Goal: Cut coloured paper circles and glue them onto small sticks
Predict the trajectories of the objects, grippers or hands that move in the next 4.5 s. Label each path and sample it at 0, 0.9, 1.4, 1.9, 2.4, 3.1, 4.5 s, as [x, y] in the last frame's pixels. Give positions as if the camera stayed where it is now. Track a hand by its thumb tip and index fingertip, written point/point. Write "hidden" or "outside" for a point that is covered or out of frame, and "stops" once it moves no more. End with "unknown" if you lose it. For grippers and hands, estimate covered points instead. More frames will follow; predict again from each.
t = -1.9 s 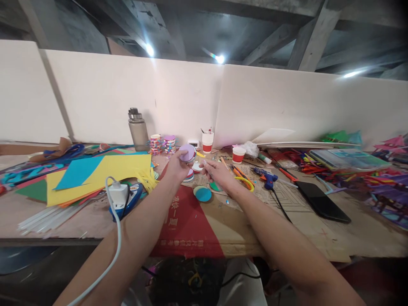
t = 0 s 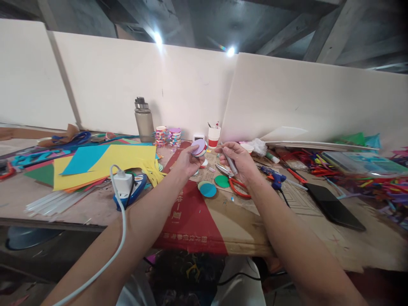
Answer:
purple paper circle on a cup ring: [198, 148] [205, 149] stops
grey marker pen: [231, 163] [236, 153] [235, 153] [235, 153] [234, 155] [232, 156] [241, 155]
left hand: [200, 146]/[196, 144] [205, 147]/[205, 146] [207, 148]/[209, 145] [208, 148]/[209, 145] [208, 148]/[208, 145] [206, 147]/[207, 144] [210, 151]/[208, 146]

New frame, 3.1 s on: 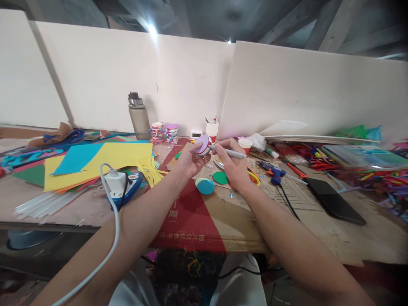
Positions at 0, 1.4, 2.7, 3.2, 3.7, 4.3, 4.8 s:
grey marker pen: [229, 152] [239, 150] [234, 153] [235, 153] [233, 153] stops
left hand: [203, 143]/[204, 140] [207, 147]/[204, 142] [207, 152]/[212, 142] [208, 150]/[212, 142] [208, 150]/[212, 142] [210, 149]/[214, 144] [210, 151]/[215, 144]
right hand: [216, 145]/[217, 150] [226, 140]/[226, 145] [223, 144]/[216, 143] [221, 144]/[219, 142] [220, 146]/[218, 148] stops

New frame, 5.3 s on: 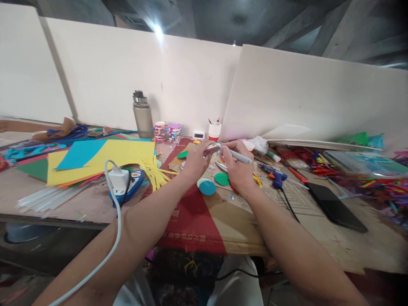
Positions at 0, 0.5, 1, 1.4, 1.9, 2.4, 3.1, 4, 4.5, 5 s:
blue paper circle on a cup ring: hidden hidden hidden hidden hidden hidden hidden [206, 157] [207, 160] [206, 166]
grey marker pen: [236, 155] [234, 154] [235, 156] [231, 156] [230, 156] [238, 153] [222, 156] [223, 156] [226, 155] [226, 155]
left hand: [212, 151]/[217, 145] [212, 153]/[218, 146] [211, 153]/[217, 144] [210, 153]/[219, 146] [211, 155]/[220, 147] [211, 154]/[217, 145] [214, 147]/[215, 146] [207, 143]/[216, 144] [204, 148]/[212, 154] [206, 153]/[207, 161]
right hand: [224, 147]/[222, 150] [222, 148]/[221, 150] [221, 149]/[220, 151] [219, 150]/[219, 153] [219, 150]/[218, 153] [228, 145]/[224, 143] [211, 160]/[217, 145] [210, 162]/[216, 147] [214, 160]/[222, 147] [215, 160]/[222, 149]

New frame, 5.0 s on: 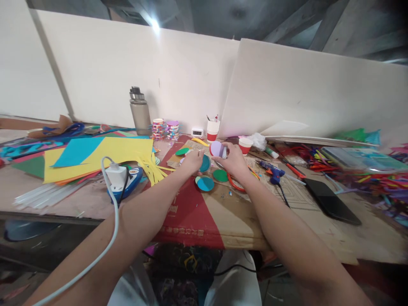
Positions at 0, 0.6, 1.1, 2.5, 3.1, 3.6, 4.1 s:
purple paper circle on a cup ring: [215, 149] [216, 149] [216, 148] [200, 141] [202, 144] [212, 159] [214, 170]
blue paper circle on a cup ring: [205, 163] [204, 168] [203, 169] [200, 171] stops
grey marker pen: [224, 152] [224, 152] [224, 152] [217, 162] [210, 165] [230, 147] [223, 149]
left hand: [205, 150]/[205, 158] [208, 153]/[203, 162] [208, 154]/[199, 162] [196, 131]/[207, 142] [211, 144]/[204, 140] [218, 166]/[214, 153] [214, 150]/[215, 152]
right hand: [213, 157]/[220, 145] [212, 157]/[221, 145] [213, 157]/[221, 145] [214, 163]/[209, 158] [214, 166]/[210, 159] [226, 150]/[228, 143] [215, 148]/[219, 141]

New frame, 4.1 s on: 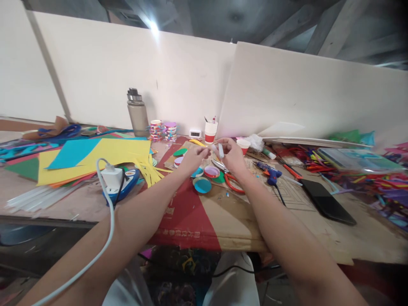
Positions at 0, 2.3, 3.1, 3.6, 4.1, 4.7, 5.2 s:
purple paper circle on a cup ring: [212, 172] [212, 172] [212, 172] [211, 163] [209, 143] [212, 150] [209, 156]
scissors with red and yellow handles: [230, 177] [230, 177] [230, 177] [235, 177] [236, 167] [239, 142] [235, 144]
left hand: [211, 151]/[213, 153] [208, 157]/[210, 146] [215, 177]/[215, 161] [216, 169]/[214, 158] [212, 148]/[211, 138] [220, 159]/[218, 146] [219, 158]/[214, 156]
right hand: [212, 150]/[217, 143] [229, 139]/[226, 145] [226, 161]/[228, 160] [235, 181]/[232, 173] unknown

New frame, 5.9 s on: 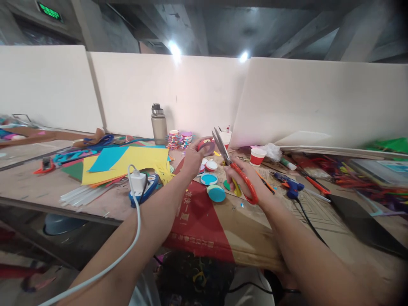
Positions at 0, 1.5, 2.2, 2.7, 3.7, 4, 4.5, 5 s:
scissors with red and yellow handles: [232, 167] [230, 172] [231, 172] [231, 172] [230, 173] stops
right hand: [222, 168]/[221, 168] [222, 173]/[226, 180] [222, 174]/[226, 179] [221, 174]/[225, 180] [219, 175]/[227, 181] [215, 177]/[224, 179] [217, 177]/[223, 180] [218, 176]/[223, 182]

